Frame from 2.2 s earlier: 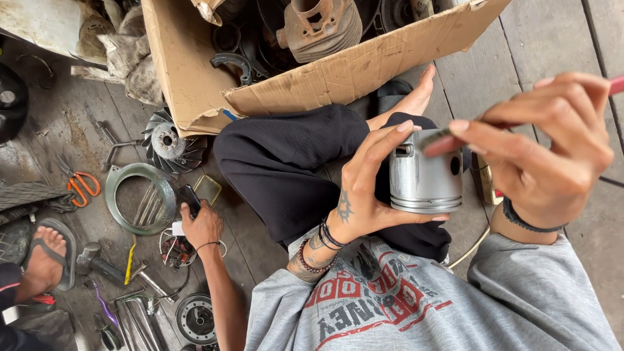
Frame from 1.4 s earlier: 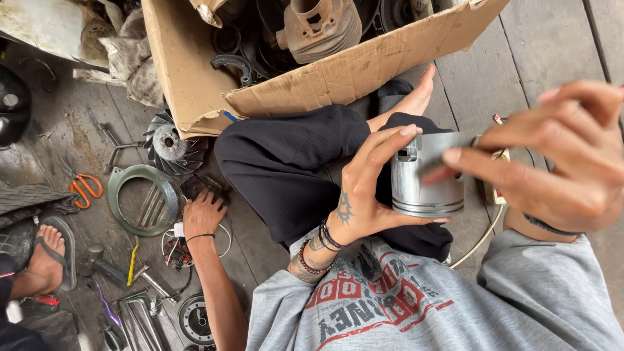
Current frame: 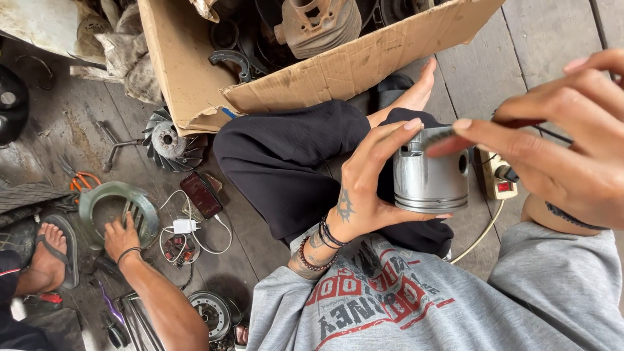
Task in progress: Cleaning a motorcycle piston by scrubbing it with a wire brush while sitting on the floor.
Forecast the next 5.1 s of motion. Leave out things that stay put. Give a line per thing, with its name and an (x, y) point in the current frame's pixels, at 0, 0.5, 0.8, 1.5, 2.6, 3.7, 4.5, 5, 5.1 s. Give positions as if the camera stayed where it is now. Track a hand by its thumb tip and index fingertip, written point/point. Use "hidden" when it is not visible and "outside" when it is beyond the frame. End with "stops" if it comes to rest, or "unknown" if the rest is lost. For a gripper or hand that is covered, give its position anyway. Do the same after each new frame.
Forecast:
red-handled wire brush: (502, 125) (507, 130) (501, 148) (509, 154) (513, 182) (497, 113) (489, 121) (508, 141) (504, 149)
left hand: (446, 209)/(416, 126) (444, 205)/(408, 123) (443, 208)/(409, 125) (446, 210)/(420, 118) (436, 208)/(417, 138) (437, 205)/(419, 132) (435, 207)/(415, 129) (433, 205)/(412, 128) (433, 202)/(408, 127)
right hand: (499, 130)/(462, 133) (488, 129)/(467, 135) (492, 154)/(463, 153) (508, 166)/(465, 162) (499, 190)/(469, 186) (461, 130)/(478, 101) (450, 134)/(475, 111) (468, 159)/(496, 132) (474, 165)/(488, 142)

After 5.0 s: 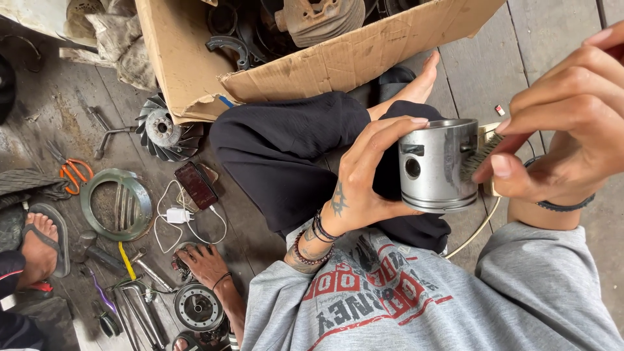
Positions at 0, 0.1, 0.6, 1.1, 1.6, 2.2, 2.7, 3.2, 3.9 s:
red-handled wire brush: (517, 139) (512, 147) (510, 146) (503, 166) (523, 134) (530, 121) (530, 123) (542, 120) (526, 136)
left hand: (436, 203)/(418, 124) (435, 200)/(414, 122) (436, 201)/(408, 125) (434, 202)/(404, 125) (434, 201)/(404, 125) (436, 202)/(409, 125) (436, 203)/(410, 124) (437, 203)/(411, 126) (439, 199)/(413, 129)
right hand: (475, 157)/(505, 130) (481, 163)/(496, 139) (514, 151)/(520, 125) (482, 181)/(493, 170) (482, 158)/(503, 150) (494, 129)/(517, 123) (496, 124)/(515, 128) (503, 126)/(515, 119) (486, 144)/(489, 139)

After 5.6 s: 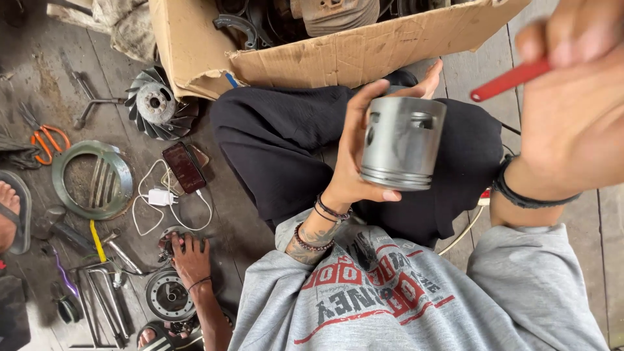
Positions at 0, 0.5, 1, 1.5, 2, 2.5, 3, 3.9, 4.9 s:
silver metal piston: (403, 142) (395, 150) (394, 151) (373, 148) (379, 157) (373, 161) (356, 192) (350, 192) (349, 166)
red-handled wire brush: (536, 69) (503, 81) (475, 91) (450, 100) (438, 125) (430, 112) (402, 165) (393, 186) (424, 150)
left hand: (406, 200)/(384, 86) (372, 210)/(397, 86) (392, 200)/(373, 85) (373, 203)/(372, 97) (390, 207)/(384, 108) (389, 210)/(369, 109) (349, 235)/(347, 156) (326, 200)/(330, 147) (332, 185)/(322, 101)

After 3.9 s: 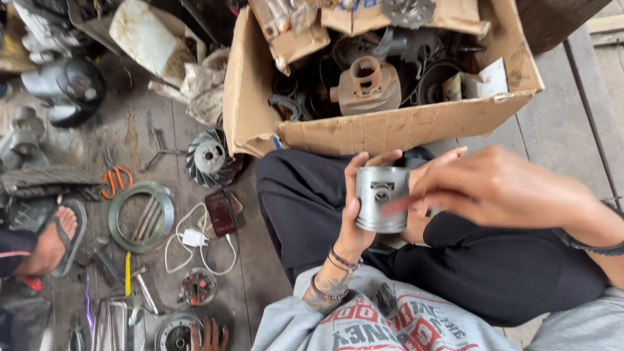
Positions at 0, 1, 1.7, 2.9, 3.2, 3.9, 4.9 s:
silver metal piston: (381, 199) (392, 170) (393, 170) (391, 160) (405, 164) (402, 160) (400, 172)
red-handled wire brush: (426, 197) (460, 169) (472, 152) (456, 161) (467, 157) (473, 172) (476, 168)
left hand: (358, 202)/(367, 154) (377, 184)/(375, 109) (375, 183)/(379, 112) (366, 166)/(372, 112) (398, 182)/(390, 115) (372, 161)/(392, 114) (393, 185)/(401, 123)
right hand: (439, 204)/(428, 193) (465, 178)/(461, 165) (465, 167)/(460, 152) (460, 169)/(452, 161) (456, 177)/(459, 164) (455, 184)/(462, 171) (458, 184)/(476, 186)

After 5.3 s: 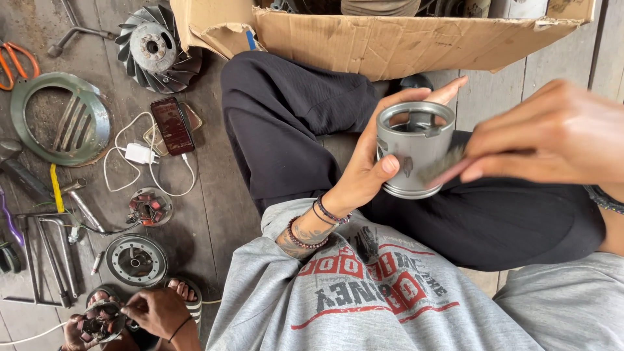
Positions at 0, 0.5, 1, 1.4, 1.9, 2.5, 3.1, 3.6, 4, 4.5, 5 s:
silver metal piston: (414, 149) (412, 157) (408, 154) (416, 147) (407, 160) (414, 144) (423, 139) (405, 146) (406, 141) (409, 153) (404, 158)
red-handled wire brush: (492, 151) (488, 164) (484, 144) (502, 117) (510, 110) (515, 98) (504, 134) (497, 145) (495, 149) (499, 137) (504, 132)
left hand: (403, 164)/(420, 93) (379, 150)/(430, 99) (377, 137)/(429, 109) (394, 153)/(411, 94) (384, 166)/(416, 104) (382, 142)/(404, 82) (432, 184)/(419, 90) (405, 184)/(403, 93) (379, 144)/(401, 85) (379, 142)/(419, 95) (361, 131)/(430, 106)
right hand: (474, 173)/(483, 165) (476, 183)/(496, 166) (472, 165)/(488, 147) (474, 146)/(495, 126) (472, 144)/(499, 122) (482, 130)/(513, 111) (471, 164)/(499, 138) (466, 170)/(493, 152) (471, 162)/(486, 155) (470, 154)/(488, 145) (469, 153)/(487, 145)

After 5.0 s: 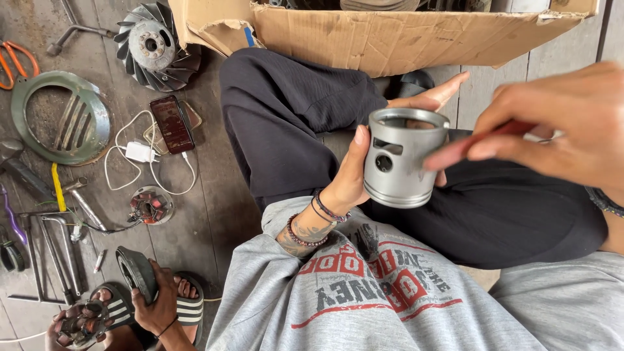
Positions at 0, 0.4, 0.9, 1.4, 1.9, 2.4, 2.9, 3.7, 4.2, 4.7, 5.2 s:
silver metal piston: (406, 157) (404, 159) (412, 160) (409, 159) (409, 147) (411, 136) (398, 128) (405, 132) (405, 134) (409, 146) (390, 144)
red-handled wire brush: (507, 131) (501, 134) (516, 131) (523, 117) (495, 137) (508, 121) (487, 132) (486, 148) (483, 144) (487, 137) (491, 139)
left hand: (362, 129)/(432, 103) (362, 131)/(438, 111) (374, 140)/(435, 107) (376, 167)/(431, 116) (385, 166)/(414, 95) (411, 163)/(407, 86) (384, 146)/(403, 90) (374, 130)/(406, 91) (367, 129)/(409, 93) (368, 128)/(414, 107) (344, 112)/(417, 104)
right hand: (471, 152)/(489, 143) (473, 159)/(493, 144) (486, 155)/(501, 142) (494, 141)/(509, 131) (464, 157)/(488, 141) (475, 143)/(496, 127) (456, 151)/(478, 144) (460, 162)/(469, 151) (459, 160)/(466, 153) (462, 149)/(479, 137) (463, 157)/(475, 148)

